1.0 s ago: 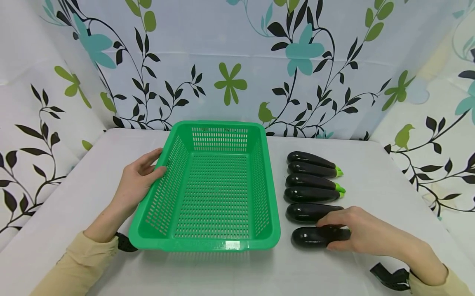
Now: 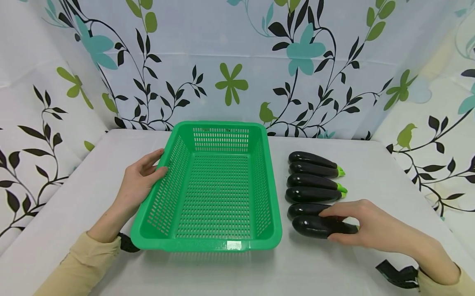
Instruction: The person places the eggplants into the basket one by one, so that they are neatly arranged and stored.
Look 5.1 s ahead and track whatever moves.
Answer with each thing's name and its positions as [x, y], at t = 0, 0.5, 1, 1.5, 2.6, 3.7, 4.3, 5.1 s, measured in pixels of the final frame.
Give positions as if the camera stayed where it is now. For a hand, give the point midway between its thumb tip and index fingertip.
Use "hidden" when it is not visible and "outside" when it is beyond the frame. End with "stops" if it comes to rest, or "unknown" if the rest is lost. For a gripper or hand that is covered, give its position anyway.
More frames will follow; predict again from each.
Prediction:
dark purple eggplant: [325, 227] [323, 205] [313, 189] [297, 176] [250, 151] [209, 142] [212, 151] [216, 158]
right hand: [318, 229] [318, 207] [308, 189] [291, 179] [247, 153] [201, 142] [204, 150] [208, 157]

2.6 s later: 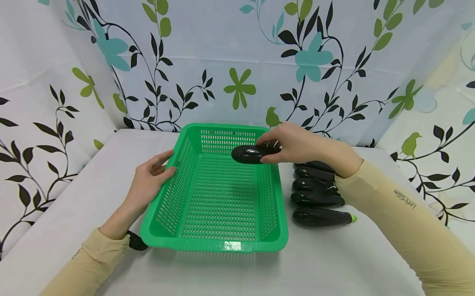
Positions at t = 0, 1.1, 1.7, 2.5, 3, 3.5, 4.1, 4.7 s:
dark purple eggplant: [258, 154] [218, 143] [220, 153] [223, 160] [225, 158] stops
right hand: [256, 155] [210, 143] [212, 152] [215, 158] [217, 156] [220, 152] [218, 139] [243, 118]

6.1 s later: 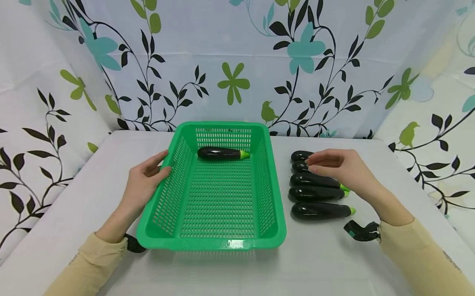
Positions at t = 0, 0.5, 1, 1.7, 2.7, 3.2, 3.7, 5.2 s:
dark purple eggplant: [321, 211] [321, 211] [321, 211] [321, 212] [319, 214] [321, 212] [323, 203] [258, 153]
right hand: [305, 164] [317, 187] [317, 200] [315, 210] [312, 213] [314, 211] [317, 202] [257, 154]

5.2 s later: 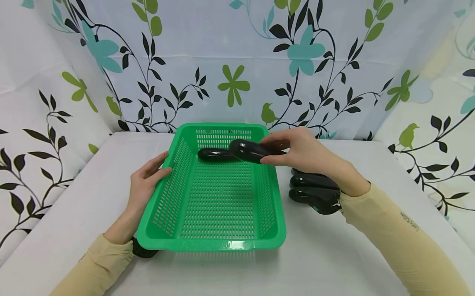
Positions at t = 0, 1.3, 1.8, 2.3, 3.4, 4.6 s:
dark purple eggplant: [259, 154] [207, 146] [218, 158] [221, 166] [224, 163] [223, 162]
right hand: [257, 155] [203, 147] [209, 158] [212, 164] [217, 160] [223, 128]

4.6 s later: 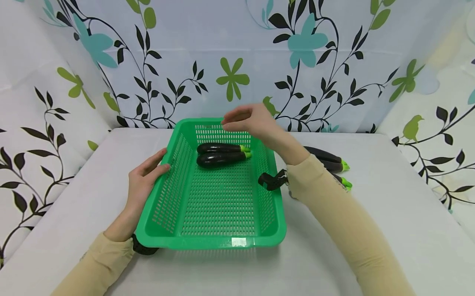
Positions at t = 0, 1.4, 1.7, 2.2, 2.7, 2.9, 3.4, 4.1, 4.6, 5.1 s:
dark purple eggplant: [321, 190] [321, 190] [321, 190] [318, 192] [314, 195] [314, 194] [319, 182] [301, 174] [283, 167] [263, 158]
right hand: [221, 125] [326, 174] [321, 181] [319, 188] [313, 194] [314, 194] [323, 181] [305, 173] [287, 166] [266, 159]

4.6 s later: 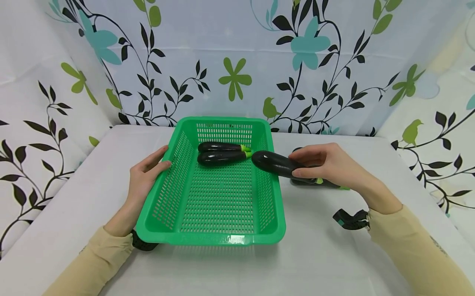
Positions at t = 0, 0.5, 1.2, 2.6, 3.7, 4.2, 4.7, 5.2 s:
dark purple eggplant: [284, 167] [265, 158] [227, 142] [213, 154] [220, 172] stops
right hand: [288, 166] [268, 158] [229, 140] [210, 152] [219, 170] [221, 169] [222, 165] [238, 147]

